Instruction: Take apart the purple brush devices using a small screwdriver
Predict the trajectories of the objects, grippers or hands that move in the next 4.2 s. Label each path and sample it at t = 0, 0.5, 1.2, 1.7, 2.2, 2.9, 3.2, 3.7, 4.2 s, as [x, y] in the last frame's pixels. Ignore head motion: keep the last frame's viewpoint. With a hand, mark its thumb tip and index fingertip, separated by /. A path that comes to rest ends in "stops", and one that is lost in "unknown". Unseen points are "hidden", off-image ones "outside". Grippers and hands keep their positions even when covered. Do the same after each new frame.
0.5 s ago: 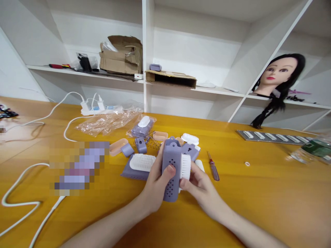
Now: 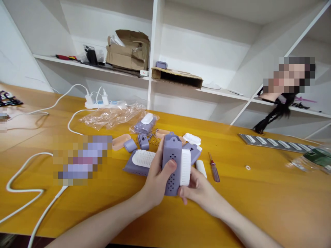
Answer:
purple perforated brush housing: [172, 166] [182, 172] [175, 166] [170, 162] [177, 180] [179, 201] [184, 196] [194, 196] [195, 187]
white bristle brush head: [185, 167] [192, 177] [188, 167] [195, 166] [214, 146] [207, 158] [207, 159] [208, 160] hidden
left hand: [174, 156]/[170, 138] [183, 162]/[173, 141] [175, 155]/[168, 137] [168, 148]/[177, 150] [174, 155]/[185, 165] [186, 197]/[192, 180] [186, 184]/[191, 179] [196, 218]/[200, 192] [199, 211]/[198, 188]
right hand: [179, 191]/[175, 170] [190, 165]/[183, 157] [189, 163]/[183, 151] [198, 158]/[191, 155] [215, 137]/[213, 145] [206, 151]/[208, 151] [206, 150]/[210, 152] [206, 149]/[210, 152] [200, 146]/[204, 143]

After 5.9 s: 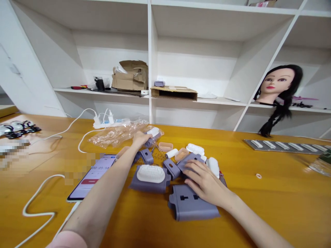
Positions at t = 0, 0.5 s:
right hand: [188, 180]/[182, 176] [189, 172]/[184, 166]

